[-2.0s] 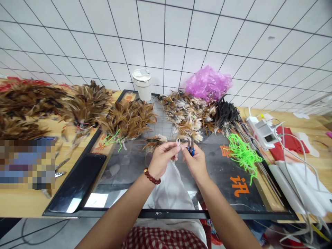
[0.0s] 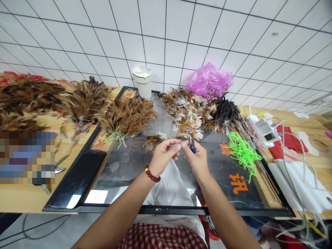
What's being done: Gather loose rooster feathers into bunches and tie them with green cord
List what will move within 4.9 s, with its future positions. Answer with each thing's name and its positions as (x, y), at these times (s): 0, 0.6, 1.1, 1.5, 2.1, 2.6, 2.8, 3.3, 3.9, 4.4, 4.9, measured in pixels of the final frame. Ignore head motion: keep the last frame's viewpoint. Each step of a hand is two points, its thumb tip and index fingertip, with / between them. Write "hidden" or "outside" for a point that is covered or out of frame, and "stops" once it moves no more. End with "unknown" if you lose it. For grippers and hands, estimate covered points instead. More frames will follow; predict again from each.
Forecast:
blue-handled thread snips: (192, 145) (190, 145) (191, 144) (193, 143) (180, 145) (180, 146) (180, 145) (179, 146) (186, 145) (188, 146) (189, 146)
small pale feather piece with string: (182, 142) (180, 145) (180, 145) (180, 142) (176, 139) (175, 139) (176, 139) (176, 140) (176, 139) (178, 142) (178, 142)
left hand: (182, 146)/(181, 142) (182, 146)/(180, 145) (183, 147)/(181, 147) (180, 146)/(179, 146) (176, 142)/(175, 142) (175, 142)/(175, 142) (175, 143)/(175, 143) (174, 143)/(175, 143) (175, 143)/(176, 143) (176, 145)/(179, 145) (179, 145)/(179, 143)
right hand: (183, 144)/(182, 145) (182, 144)/(181, 146) (184, 143)/(183, 145) (188, 142)/(186, 140) (178, 148)/(174, 151) (178, 148)/(172, 149) (178, 148)/(172, 149) (177, 148)/(172, 151) (180, 145)/(178, 147) (180, 146)/(180, 144) (181, 145)/(181, 147)

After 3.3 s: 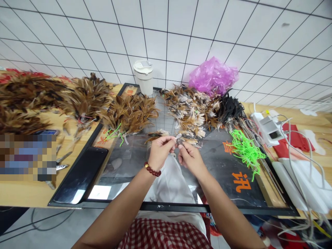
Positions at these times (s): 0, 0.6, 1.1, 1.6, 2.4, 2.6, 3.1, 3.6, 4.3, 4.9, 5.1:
blue-handled thread snips: (182, 143) (188, 142) (191, 143) (192, 144) (194, 142) (193, 143) (195, 142) (181, 142) stops
small pale feather piece with string: (178, 137) (178, 137) (180, 140) (180, 140) (182, 143) (180, 141) (183, 144) (177, 138) stops
left hand: (177, 141)/(177, 140) (177, 140)/(178, 141) (179, 143)/(181, 142) (181, 142)/(182, 141) (185, 146)/(182, 146) (183, 144)/(181, 144) (186, 147)/(184, 147) (179, 140)/(178, 141) stops
right hand: (179, 145)/(174, 148) (183, 143)/(180, 144) (182, 143)/(182, 142) (183, 143)/(183, 144) (186, 140)/(186, 143) (185, 141)/(185, 144) (187, 140)/(187, 143) (181, 148)/(179, 155) (181, 147)/(178, 153) (180, 148)/(181, 157) (180, 147)/(181, 157)

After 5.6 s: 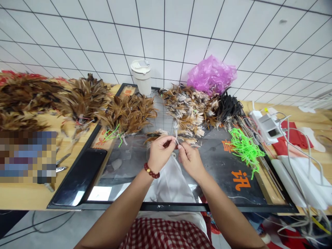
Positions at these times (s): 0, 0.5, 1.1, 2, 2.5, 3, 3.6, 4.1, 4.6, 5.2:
blue-handled thread snips: (179, 143) (180, 142) (179, 142) (179, 142) (187, 141) (188, 145) (193, 144) (180, 143) stops
right hand: (179, 147)/(178, 155) (180, 147)/(177, 152) (179, 147)/(176, 152) (179, 147)/(178, 155) (184, 144)/(181, 143) (182, 145)/(181, 146) (185, 142)/(185, 143) (179, 147)/(175, 145) stops

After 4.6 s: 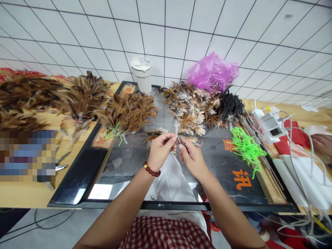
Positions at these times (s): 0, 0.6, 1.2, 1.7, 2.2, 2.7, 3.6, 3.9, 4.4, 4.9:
blue-handled thread snips: (181, 142) (182, 142) (181, 142) (182, 142) (185, 142) (187, 145) (193, 143) (193, 142) (194, 142) (191, 143)
small pale feather piece with string: (176, 133) (177, 132) (177, 132) (177, 133) (177, 136) (175, 133) (182, 140) (182, 140) (183, 141) (180, 138)
left hand: (178, 138)/(177, 137) (178, 139)/(178, 139) (178, 138)/(178, 137) (179, 139)/(178, 139) (180, 141)/(179, 141) (176, 138)/(175, 137) (184, 142)/(183, 143) (185, 145)/(183, 144) (184, 143)/(183, 143) (180, 140)/(179, 139)
right hand: (180, 146)/(175, 145) (180, 146)/(176, 146) (180, 146)/(175, 144) (180, 145)/(176, 146) (182, 143)/(178, 148) (181, 145)/(180, 141) (184, 142)/(183, 140) (184, 142)/(183, 140) (185, 141)/(184, 140) (191, 141)/(185, 138)

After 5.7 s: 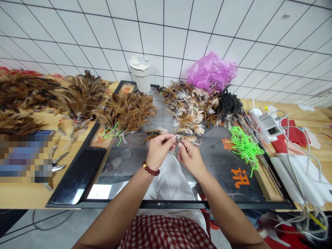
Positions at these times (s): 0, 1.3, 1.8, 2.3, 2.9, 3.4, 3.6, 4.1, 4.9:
blue-handled thread snips: (180, 140) (180, 140) (179, 140) (179, 141) (185, 145) (191, 142) (191, 142) (191, 141) (182, 143)
small pale feather piece with string: (176, 138) (175, 137) (175, 138) (175, 139) (174, 138) (181, 140) (180, 141) (183, 141) (177, 138)
left hand: (177, 138)/(177, 137) (176, 137)/(176, 136) (175, 138)/(176, 136) (175, 141)/(176, 139) (176, 138)/(176, 139) (181, 140)/(181, 141) (182, 142)/(180, 144) (182, 143)/(181, 145) (177, 138)/(178, 139)
right hand: (178, 144)/(175, 147) (179, 144)/(174, 146) (178, 144)/(174, 147) (178, 144)/(174, 146) (176, 146)/(178, 143) (183, 140)/(183, 142) (183, 140)/(183, 142) (183, 139)/(183, 143) (179, 145)/(175, 148)

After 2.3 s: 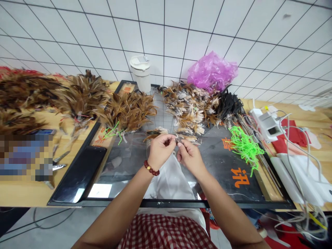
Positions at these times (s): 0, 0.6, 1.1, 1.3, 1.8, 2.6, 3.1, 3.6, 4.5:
blue-handled thread snips: (179, 140) (186, 145) (192, 141) (191, 142) (191, 141) (182, 142) stops
small pale feather piece with string: (175, 138) (175, 138) (182, 140) (180, 140) (183, 140) (177, 138) stops
left hand: (175, 141)/(177, 139) (177, 138)/(177, 139) (182, 140)/(181, 140) (183, 141)/(181, 144) (182, 143)/(181, 145) (178, 138)/(178, 138) stops
right hand: (178, 144)/(174, 145) (176, 145)/(178, 143) (183, 140)/(183, 142) (183, 139)/(183, 141) (183, 139)/(183, 142) (179, 145)/(176, 148) (179, 145)/(175, 148) (181, 143)/(177, 148) (179, 146)/(173, 143)

